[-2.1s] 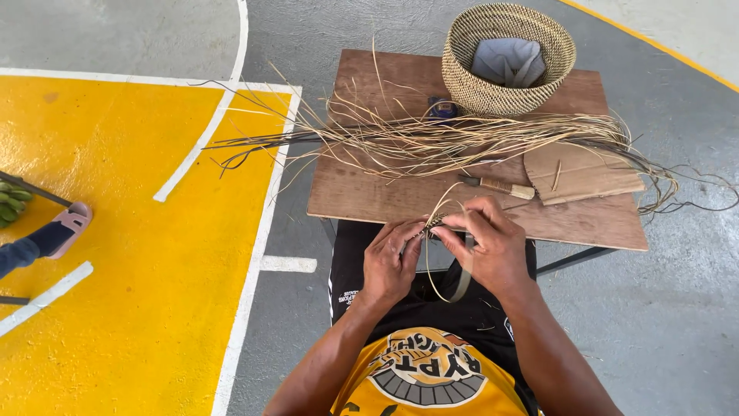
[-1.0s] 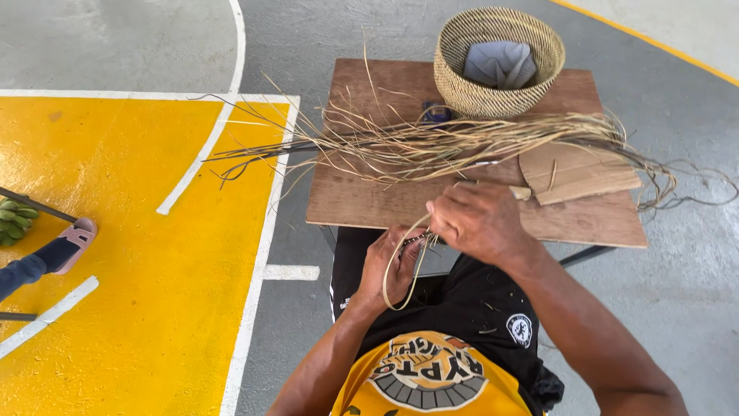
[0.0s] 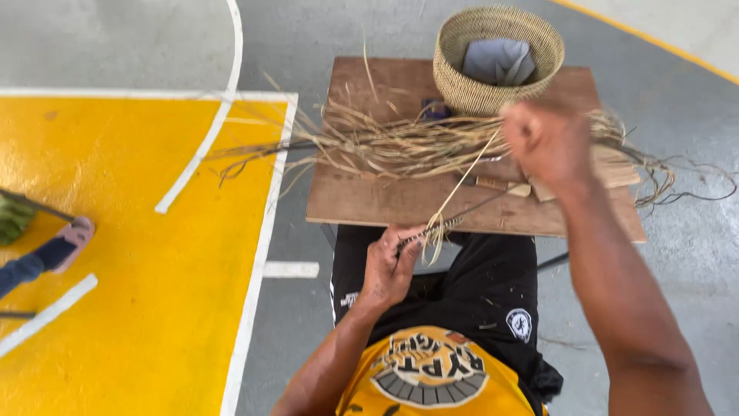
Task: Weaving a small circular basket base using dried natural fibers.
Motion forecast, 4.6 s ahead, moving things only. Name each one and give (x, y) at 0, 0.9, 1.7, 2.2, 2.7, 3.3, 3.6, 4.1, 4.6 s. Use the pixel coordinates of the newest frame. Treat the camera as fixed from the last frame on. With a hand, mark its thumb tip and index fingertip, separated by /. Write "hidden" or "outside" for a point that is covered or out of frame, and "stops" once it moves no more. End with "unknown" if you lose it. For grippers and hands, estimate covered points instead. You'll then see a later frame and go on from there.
small round woven basket base: (423, 236) (427, 248) (426, 251) (424, 250) (421, 239) (427, 242) (427, 241) (420, 239) (421, 240)
long pale weaving fiber strand: (465, 177) (437, 176) (428, 191) (429, 195) (435, 213) (445, 195) (422, 206) (378, 228) (437, 302)
right hand: (504, 121)/(517, 133) (441, 218)/(443, 205) (431, 229)/(431, 220) (430, 237)/(434, 229) (451, 228)/(451, 217) (458, 159)/(462, 168) (437, 194)/(454, 199) (432, 199)/(454, 209) (439, 231)/(436, 222)

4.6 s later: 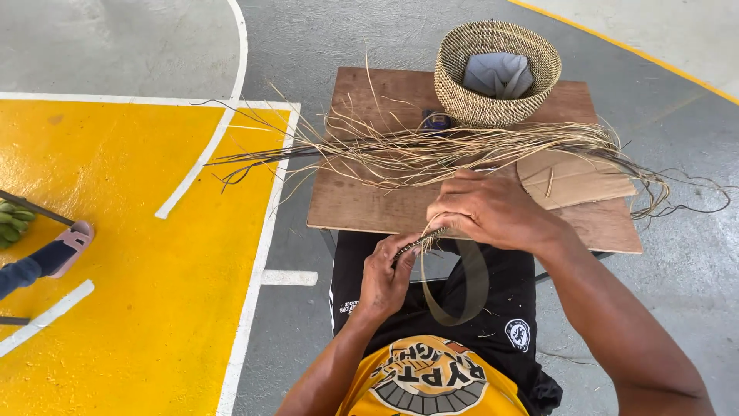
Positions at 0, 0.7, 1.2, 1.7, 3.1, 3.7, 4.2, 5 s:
small round woven basket base: (418, 243) (419, 250) (418, 251) (424, 245) (418, 258) (409, 243) (421, 250) (422, 247)
long pale weaving fiber strand: (434, 303) (445, 318) (444, 317) (434, 219) (419, 211) (420, 227) stops
right hand: (435, 233)/(432, 224) (449, 229)/(451, 228) (443, 232)/(444, 230) (446, 198)/(454, 198) (421, 241)/(422, 230) (434, 236)/(435, 224) (435, 242)/(443, 233) (428, 211)/(424, 212)

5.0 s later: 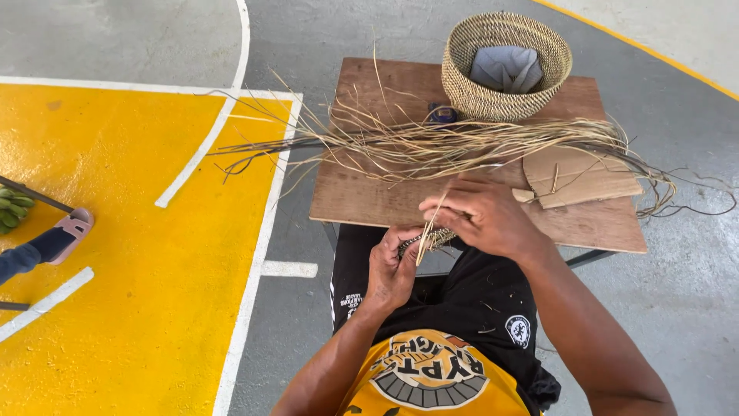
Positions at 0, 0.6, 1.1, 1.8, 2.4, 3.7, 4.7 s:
small round woven basket base: (427, 240) (428, 243) (420, 242) (425, 243) (429, 248) (424, 255) (422, 250)
long pale weaving fiber strand: (432, 222) (404, 221) (416, 263) (437, 289) (479, 183) (432, 200) (442, 239)
right hand: (436, 204)/(432, 205) (430, 206)/(449, 209) (427, 214)/(458, 226) (449, 230)/(453, 227) (537, 131)/(528, 130) (428, 234)/(432, 225) (436, 230)/(440, 216)

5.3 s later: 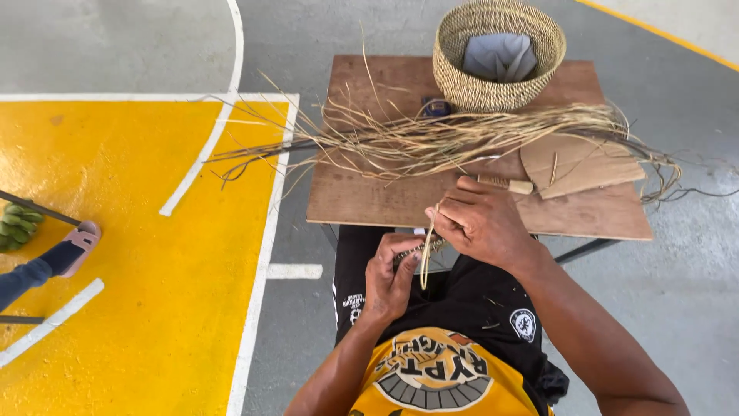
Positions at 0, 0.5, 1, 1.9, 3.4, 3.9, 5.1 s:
small round woven basket base: (423, 246) (423, 243) (413, 245) (413, 242) (406, 247) (405, 216) (413, 228)
long pale weaving fiber strand: (426, 252) (434, 227) (418, 299) (413, 300) (421, 196) (410, 203) (411, 270)
left hand: (419, 250)/(418, 239) (416, 249)/(417, 239) (414, 249)/(417, 237) (414, 247)/(413, 238) (402, 248)/(399, 241) (399, 228)/(394, 216) (413, 246)/(408, 234)
right hand: (428, 217)/(446, 218) (440, 192)/(475, 212) (432, 238)/(424, 231) (433, 235)/(424, 231) (426, 232)/(431, 225) (440, 224)/(450, 209) (507, 190)/(487, 193)

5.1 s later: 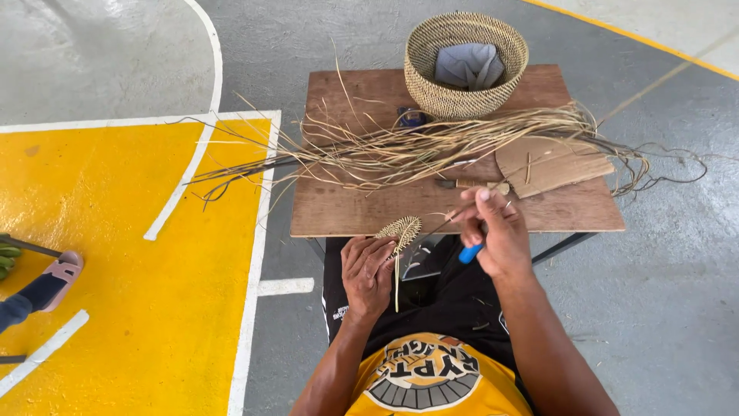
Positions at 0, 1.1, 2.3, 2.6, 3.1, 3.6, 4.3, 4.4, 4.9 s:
small round woven basket base: (397, 236) (390, 237) (404, 245) (401, 252) (408, 242) (405, 246) (405, 245) (403, 245) (392, 240)
long pale weaving fiber strand: (397, 277) (387, 282) (392, 228) (393, 256) (408, 232) (410, 241) (422, 205) (437, 180) (378, 189)
blue-handled metal awl: (477, 245) (499, 238) (469, 195) (460, 183) hidden hidden hidden hidden (473, 227)
left hand: (398, 254)/(392, 242) (388, 254)/(386, 245) (410, 251)/(408, 240) (410, 249)/(408, 240) (408, 248)/(410, 235) (411, 249)/(411, 238) (408, 251)/(406, 238) (408, 252)/(407, 240) (381, 237)/(379, 230)
right hand: (485, 194)/(466, 198) (513, 188)/(498, 181) (408, 225)/(424, 223) (400, 225)/(426, 230) (415, 221)/(418, 216) (413, 210)/(434, 218) (431, 165)/(455, 179) (460, 125)/(478, 143) (483, 173)/(476, 171)

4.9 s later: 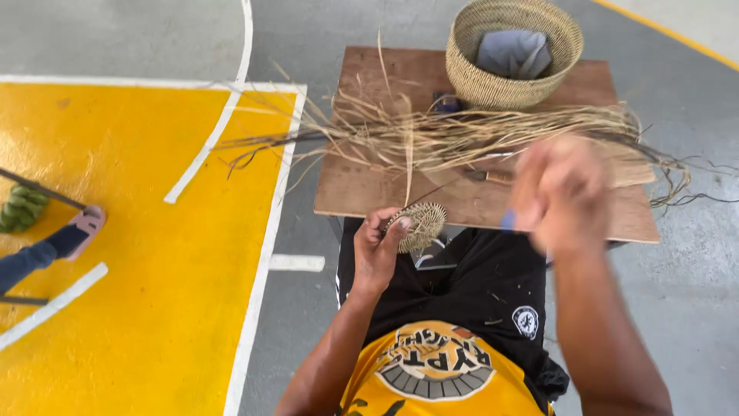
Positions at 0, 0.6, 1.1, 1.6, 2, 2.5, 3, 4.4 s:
long pale weaving fiber strand: (409, 173) (396, 175) (408, 167) (490, 198) (415, 192) (453, 204) (491, 215) (409, 176)
blue-handled metal awl: (510, 220) (440, 259) (432, 241) (436, 245) (439, 244) (439, 243) (441, 248) (440, 240)
left hand: (407, 222)/(405, 215) (400, 216)/(400, 208) (416, 226)/(414, 215) (421, 233)/(420, 218) (418, 228)/(416, 219) (419, 231)/(419, 221) (423, 235)/(422, 222) (405, 221)/(406, 214)
right hand: (531, 165)/(520, 163) (436, 276)/(429, 243) (428, 256)/(424, 228) (440, 250)/(432, 226) stops

